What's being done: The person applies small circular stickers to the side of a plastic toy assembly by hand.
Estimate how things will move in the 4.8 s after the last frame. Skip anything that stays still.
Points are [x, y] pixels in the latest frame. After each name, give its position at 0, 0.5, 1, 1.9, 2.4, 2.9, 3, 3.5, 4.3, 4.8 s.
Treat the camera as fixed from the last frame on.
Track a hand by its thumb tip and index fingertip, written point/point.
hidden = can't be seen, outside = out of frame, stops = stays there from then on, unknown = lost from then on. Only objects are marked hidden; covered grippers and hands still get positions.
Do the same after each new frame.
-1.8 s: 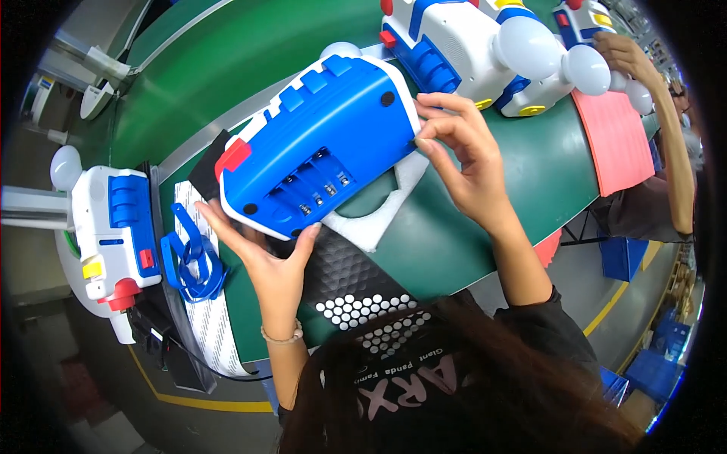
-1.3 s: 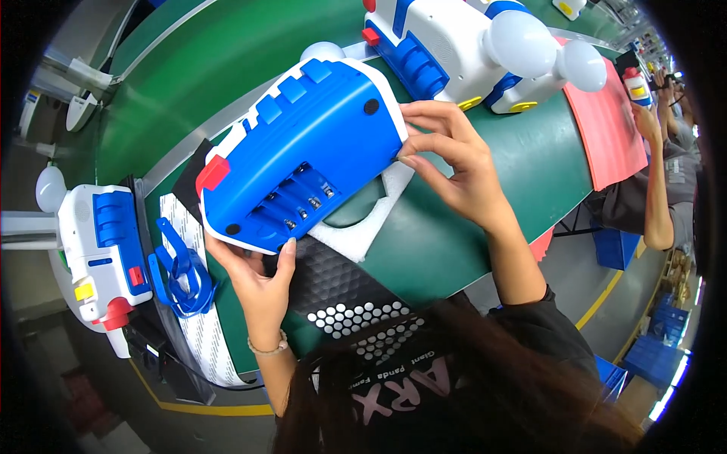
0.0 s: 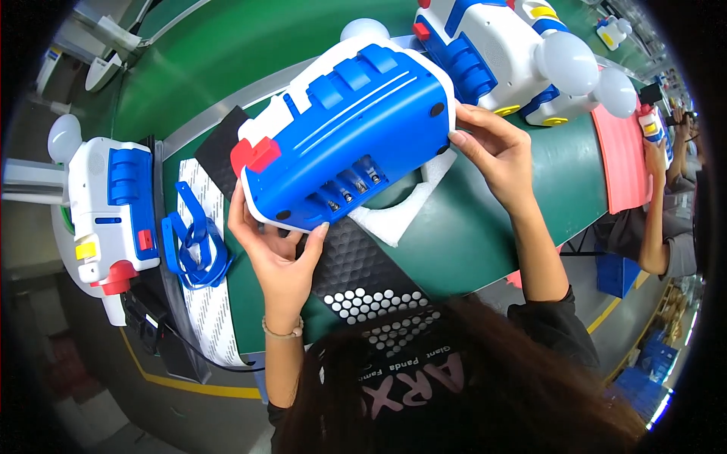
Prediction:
white and blue toy gun with bulb: [343, 127] [351, 141] [344, 152] [346, 157] [345, 161] [351, 161] [352, 160] [352, 158] [346, 155] [409, 187]
left hand: [326, 227]/[240, 181] [336, 237]/[249, 182] [337, 237]/[244, 183] [333, 245]/[237, 195] [332, 244]/[238, 200] [326, 243]/[243, 206] [327, 246]/[242, 212] [326, 246]/[233, 201] [328, 237]/[234, 190] [320, 245]/[223, 261]
right hand: [454, 138]/[450, 109] [417, 55]/[394, 71] [454, 65]/[419, 51] [461, 77]/[430, 65] [465, 85]/[435, 74] [470, 91]/[442, 80] [470, 91]/[442, 78] [460, 80]/[434, 70] [442, 65]/[402, 55] [477, 115]/[407, 46]

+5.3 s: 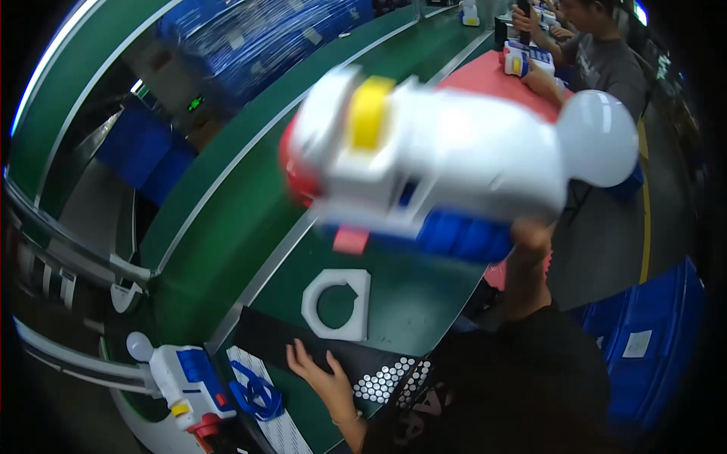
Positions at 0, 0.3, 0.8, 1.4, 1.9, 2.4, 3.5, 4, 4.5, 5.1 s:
white and blue toy gun with bulb: [437, 170] [477, 80] [466, 91] [464, 101] stops
white and blue toy gun with bulb: [191, 386] [191, 386] [191, 386] [192, 389] [177, 399] [316, 316] [303, 295] stops
left hand: [327, 355]/[297, 341] [352, 358]/[330, 344] [355, 356]/[333, 342] [203, 407]/[181, 424] [186, 427]/[176, 439] [267, 354]/[274, 335] [354, 398]/[324, 391] [383, 387]/[370, 370] [378, 451]/[357, 449] [358, 395]/[363, 378]
right hand: [504, 228]/[532, 144] [488, 87]/[525, 69] [473, 99]/[502, 87] [361, 310]/[347, 302] [231, 338]/[217, 324] [337, 290]/[315, 249] [389, 357]/[389, 336] [379, 355]/[356, 337] [382, 354]/[359, 335] [380, 360]/[366, 344]

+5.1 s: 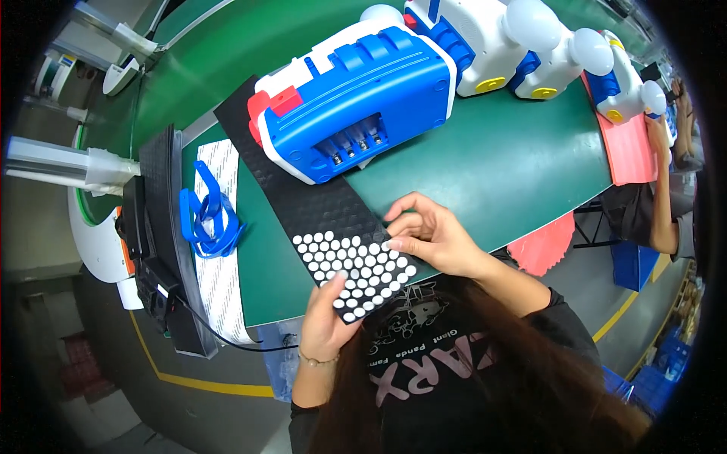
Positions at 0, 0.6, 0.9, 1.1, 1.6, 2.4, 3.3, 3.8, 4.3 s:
left hand: [336, 276]/[351, 254] [374, 281]/[369, 253] [368, 277]/[363, 247] [373, 276]/[365, 246] [378, 277]/[373, 255] [377, 279]/[372, 253] [316, 171]/[264, 115] [319, 169]/[270, 117] [283, 169]/[253, 127]
right hand: [391, 246]/[385, 215] [401, 247]/[387, 235] [398, 257]/[374, 234] [398, 253]/[381, 230] [406, 252]/[381, 233] [405, 257]/[393, 246] [306, 168]/[305, 141] [355, 130]/[376, 95] [448, 97]/[451, 86]

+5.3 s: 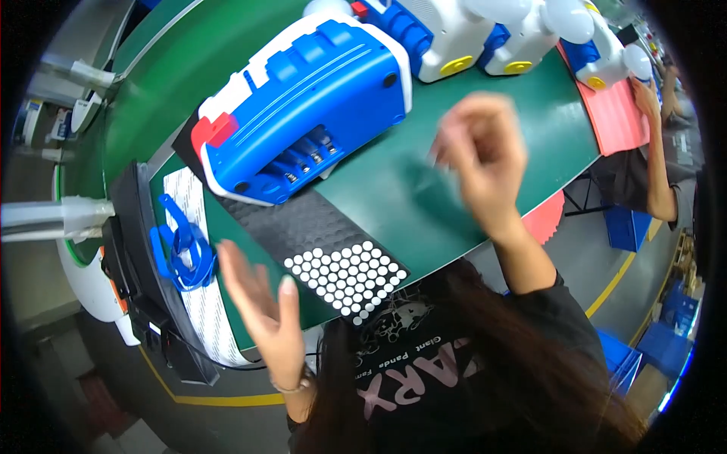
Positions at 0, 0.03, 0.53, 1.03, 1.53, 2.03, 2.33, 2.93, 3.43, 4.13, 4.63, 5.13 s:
white and blue toy gun with bulb: [304, 111] [304, 111] [304, 111] [304, 111] [304, 111] [304, 111] [304, 111] [304, 111] [305, 113] [332, 144] [380, 152] [379, 164]
black sheet of round stickers: [298, 227] [298, 227] [300, 236] [296, 233] [267, 229] stops
blue U-shaped plastic band: hidden hidden hidden hidden hidden hidden hidden hidden hidden [150, 260] [168, 258] [147, 299]
left hand: [281, 274]/[229, 241] [292, 291]/[244, 256] [348, 290]/[348, 275] [346, 286]/[342, 272] [292, 280]/[306, 309] [276, 244]/[221, 200] [289, 251]/[227, 201] [293, 204]/[186, 177] [297, 184]/[202, 160] [337, 241]/[252, 202] [180, 280]/[172, 283] [120, 309]/[131, 301]
right hand: [420, 132]/[434, 112] [409, 165]/[416, 147] [383, 258]/[371, 226] [371, 283]/[345, 262] [347, 240]/[334, 219] [298, 212]/[299, 191] [291, 214]/[306, 194] [427, 117]/[424, 106] [400, 136]/[400, 125] [414, 71]/[401, 42] [421, 195]/[469, 101] [434, 208]/[475, 110]

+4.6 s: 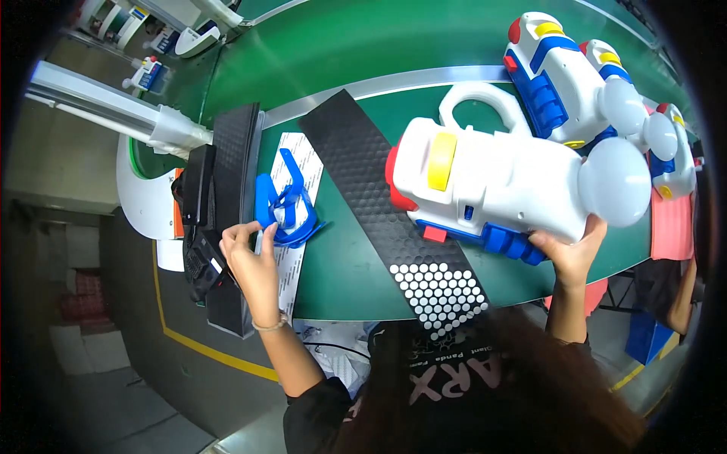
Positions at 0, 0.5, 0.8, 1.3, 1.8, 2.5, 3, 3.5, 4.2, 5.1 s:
white and blue toy gun with bulb: [505, 191] [498, 203] [502, 208] [508, 203] [533, 211] [522, 211] [522, 205] [524, 210] [510, 210] [491, 203]
blue U-shaped plastic band: [266, 202] [237, 229] [272, 245] [351, 185] [492, 168] [514, 190] [524, 232] [492, 238] [498, 197] [476, 190]
left hand: [267, 227]/[257, 227] [202, 226]/[219, 224] [241, 235]/[251, 233] [342, 210]/[334, 180] [496, 132]/[503, 140] [512, 164]/[508, 201] [517, 203]/[490, 180] [471, 214]/[483, 206] [478, 182]/[525, 162] [464, 241]/[503, 155]
right hand: [530, 235]/[576, 177] [528, 250]/[578, 185] [529, 254]/[579, 188] [513, 264]/[557, 188] [504, 273]/[564, 190] [504, 273]/[554, 190] [514, 260]/[549, 193] [506, 271]/[558, 193] [510, 266]/[549, 199] [501, 264]/[554, 181]

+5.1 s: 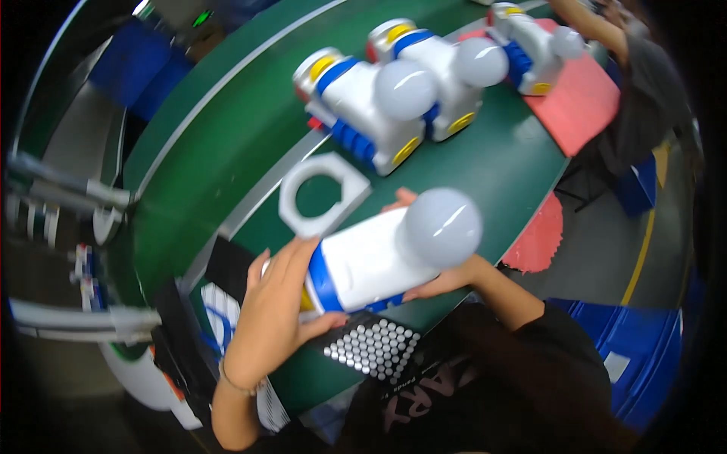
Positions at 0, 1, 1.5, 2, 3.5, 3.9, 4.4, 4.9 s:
white and blue toy gun with bulb: [358, 263] hidden [537, 7] [512, 86] stops
white and blue toy gun with bulb: [437, 79] [437, 79] [437, 79] [437, 79] [459, 72] [456, 86] stops
blue U-shaped plastic band: [321, 279] [561, 21] [462, 22] [472, 32] hidden hidden hidden hidden
left hand: [338, 321]/[317, 244] [312, 346]/[315, 331] [342, 352]/[324, 336] [349, 342]/[331, 326] unknown
right hand: [401, 302]/[393, 209] [574, 104]/[615, 97] [491, 52]/[525, 48] [492, 132]/[495, 97] [473, 74]/[511, 53] [530, 123]/[541, 110] [404, 126]/[448, 66] [365, 146]/[405, 89]

